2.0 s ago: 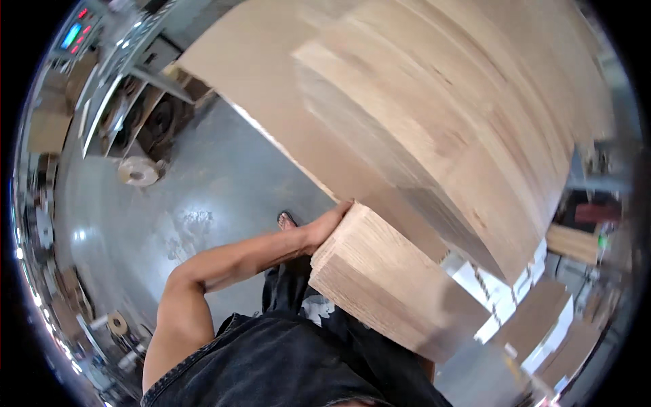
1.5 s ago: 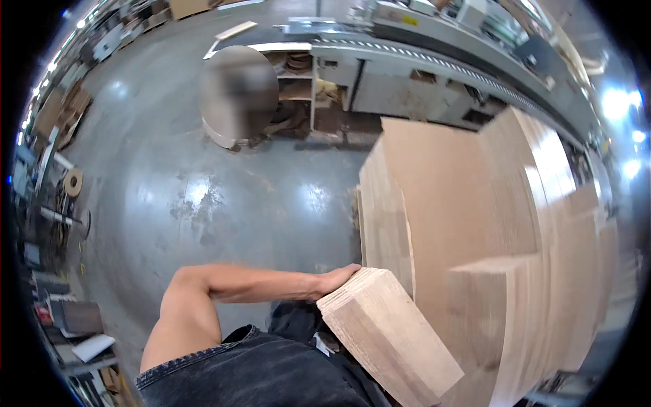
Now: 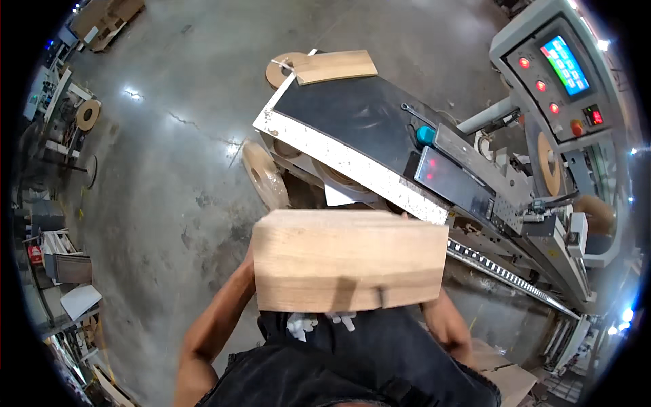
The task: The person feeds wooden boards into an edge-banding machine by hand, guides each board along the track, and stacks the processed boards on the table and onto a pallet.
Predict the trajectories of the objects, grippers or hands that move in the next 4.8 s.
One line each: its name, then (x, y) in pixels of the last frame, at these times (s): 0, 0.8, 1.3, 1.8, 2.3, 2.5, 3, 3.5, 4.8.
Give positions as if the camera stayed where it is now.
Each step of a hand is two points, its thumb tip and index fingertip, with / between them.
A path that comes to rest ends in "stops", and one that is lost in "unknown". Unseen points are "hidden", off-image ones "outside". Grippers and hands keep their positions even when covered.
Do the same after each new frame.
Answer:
stack of wooden boards: (350, 260) (364, 161) (379, 94) (363, 116) stops
wooden board: hidden hidden (385, 80) (380, 92) (453, 198) (446, 197) (458, 191) (469, 199) hidden
left hand: (291, 230)/(299, 225) (307, 153)/(320, 156) (364, 113)/(347, 68) (354, 132)/(351, 89) (421, 217)/(434, 192) (425, 214)/(437, 194) (440, 205)/(452, 190) (459, 197)/(461, 187) (371, 79)/(368, 52)
right hand: (413, 221)/(393, 221) (413, 102)/(396, 114) (451, 179)/(434, 180) (407, 253)/(403, 248) (444, 238)/(442, 228) (441, 222)/(447, 220) (428, 208)/(460, 216) (441, 206)/(469, 222) (465, 224)/(485, 232)

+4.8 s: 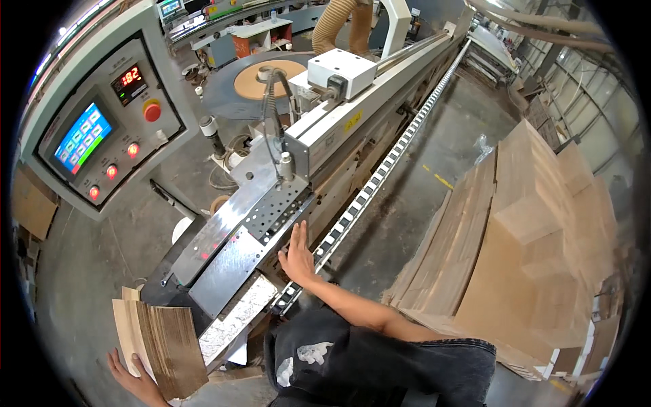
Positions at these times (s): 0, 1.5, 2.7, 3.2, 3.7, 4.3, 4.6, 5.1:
wooden board: (132, 341) (217, 299) (226, 290) (226, 290) (226, 290) (234, 268) (241, 262) (262, 243)
left hand: (127, 357)/(111, 351) (237, 338)/(206, 313) (225, 379)/(190, 337) unknown
right hand: (281, 251)/(298, 224) (485, 279)/(503, 253) (562, 349)/(593, 320) unknown

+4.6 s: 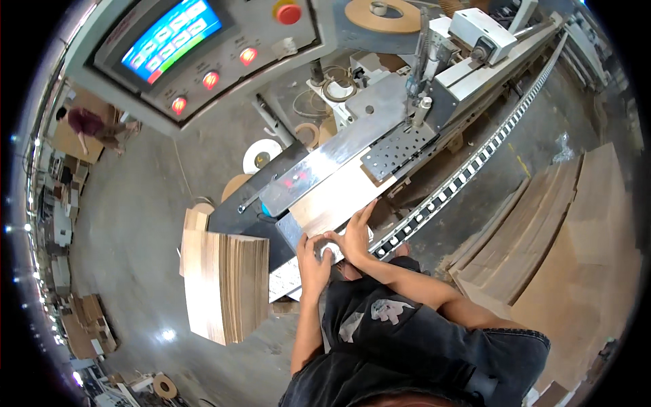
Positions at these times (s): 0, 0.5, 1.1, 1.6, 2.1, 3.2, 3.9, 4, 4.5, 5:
wooden board: (341, 196) (368, 181) (401, 164) hidden hidden hidden hidden hidden hidden hidden
wooden board: (205, 285) (205, 285) (205, 285) (205, 285) (206, 272) (234, 270) (338, 195) (336, 194) (347, 192) (363, 188)
left hand: (328, 250)/(321, 237) (363, 232)/(355, 219) (393, 218)/(384, 204) (319, 245)/(301, 231) (201, 275)/(186, 269) (257, 305)/(226, 273) (349, 221)/(343, 192) (349, 221)/(342, 192) (335, 236)/(321, 215) (334, 247)/(308, 229)
right hand: (327, 233)/(365, 207) (359, 205)/(393, 181) (397, 169)/(429, 148) (388, 196)/(400, 176) (377, 206)/(388, 197) (380, 206)/(388, 202) (351, 233)/(369, 206) (346, 232)/(366, 205) (339, 224)/(374, 199) (366, 206)/(401, 177)

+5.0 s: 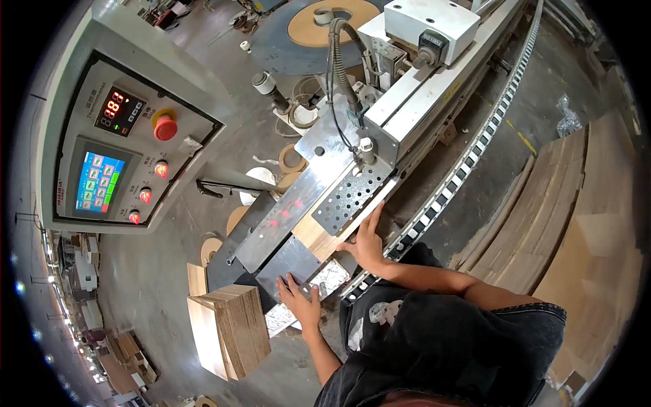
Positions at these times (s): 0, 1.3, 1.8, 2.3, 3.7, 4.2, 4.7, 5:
wooden board: (206, 338) (206, 338) (204, 327) (213, 337) (303, 245) (313, 237) (330, 230) (360, 207)
left hand: (315, 287)/(287, 275) (217, 329)/(193, 325) (239, 341)/(203, 328) (243, 347)/(212, 332) (323, 263)/(303, 240) (315, 264)/(297, 243) (320, 308)/(323, 292) (354, 392)/(383, 376)
right hand: (339, 244)/(371, 208) (347, 253)/(352, 247) (363, 241)/(369, 233) (367, 238)/(373, 230) (329, 274)/(345, 246) (318, 269)/(339, 243) (334, 249)/(364, 217) (352, 226)/(377, 190)

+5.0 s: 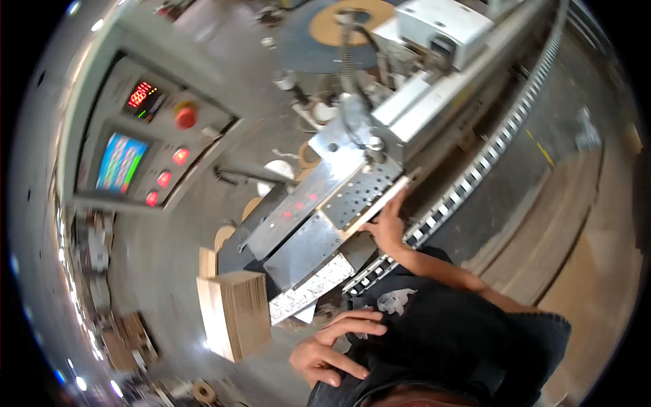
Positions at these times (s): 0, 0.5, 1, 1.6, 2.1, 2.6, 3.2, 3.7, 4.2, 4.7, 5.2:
wooden board: (371, 209) (403, 173) hidden hidden hidden hidden hidden hidden hidden hidden hidden
wooden board: (216, 317) (216, 317) (216, 317) (221, 317) (270, 286) (326, 249) (318, 241) (336, 224) (382, 205) (405, 182) hidden
left hand: (336, 382)/(366, 372) (414, 368)/(430, 357) (359, 387)/(365, 376) (294, 406)/(288, 390) outside/(273, 388) (286, 406)/(294, 394) (294, 398)/(308, 379) (332, 380)/(348, 348) (403, 348)/(420, 306) (436, 373)/(470, 333) (386, 384)/(397, 353)
right hand: (363, 227)/(390, 193) (403, 179)/(427, 158) (316, 288)/(313, 279) (233, 267)/(240, 259) (329, 251)/(327, 247) (383, 221)/(378, 219) (318, 269)/(351, 241) (330, 251)/(367, 223) (366, 223)/(398, 195) (403, 181)/(432, 158) (360, 232)/(371, 208)

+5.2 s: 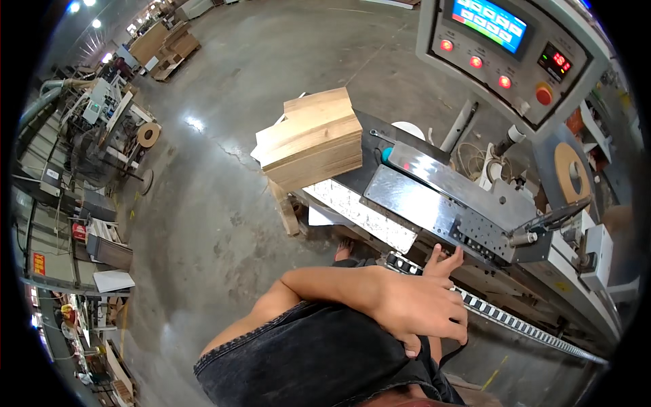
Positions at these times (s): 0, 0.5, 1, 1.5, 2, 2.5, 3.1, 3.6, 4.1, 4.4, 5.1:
wooden board: (307, 132) (307, 132) (320, 134) (373, 173) (426, 215) (435, 211) (437, 218) (446, 232) (466, 249) (490, 266) hidden
left hand: (410, 351)/(460, 337) (339, 184)/(348, 141) (299, 164)/(301, 131) (341, 200)/(349, 174) (398, 228)/(412, 211) (406, 224)/(422, 208) (408, 216)/(415, 193) (399, 214)/(396, 184) (404, 218)/(401, 186) (400, 223)/(405, 198) (307, 165)/(303, 127)
right hand: (442, 246)/(462, 246) (446, 253)/(465, 258) (448, 252)/(464, 260) (445, 253)/(460, 260) (444, 264)/(459, 264) (399, 227)/(431, 239) (409, 224)/(442, 245) (434, 236)/(466, 258) (469, 253)/(494, 275) (459, 256)/(482, 266) (438, 256)/(456, 259)

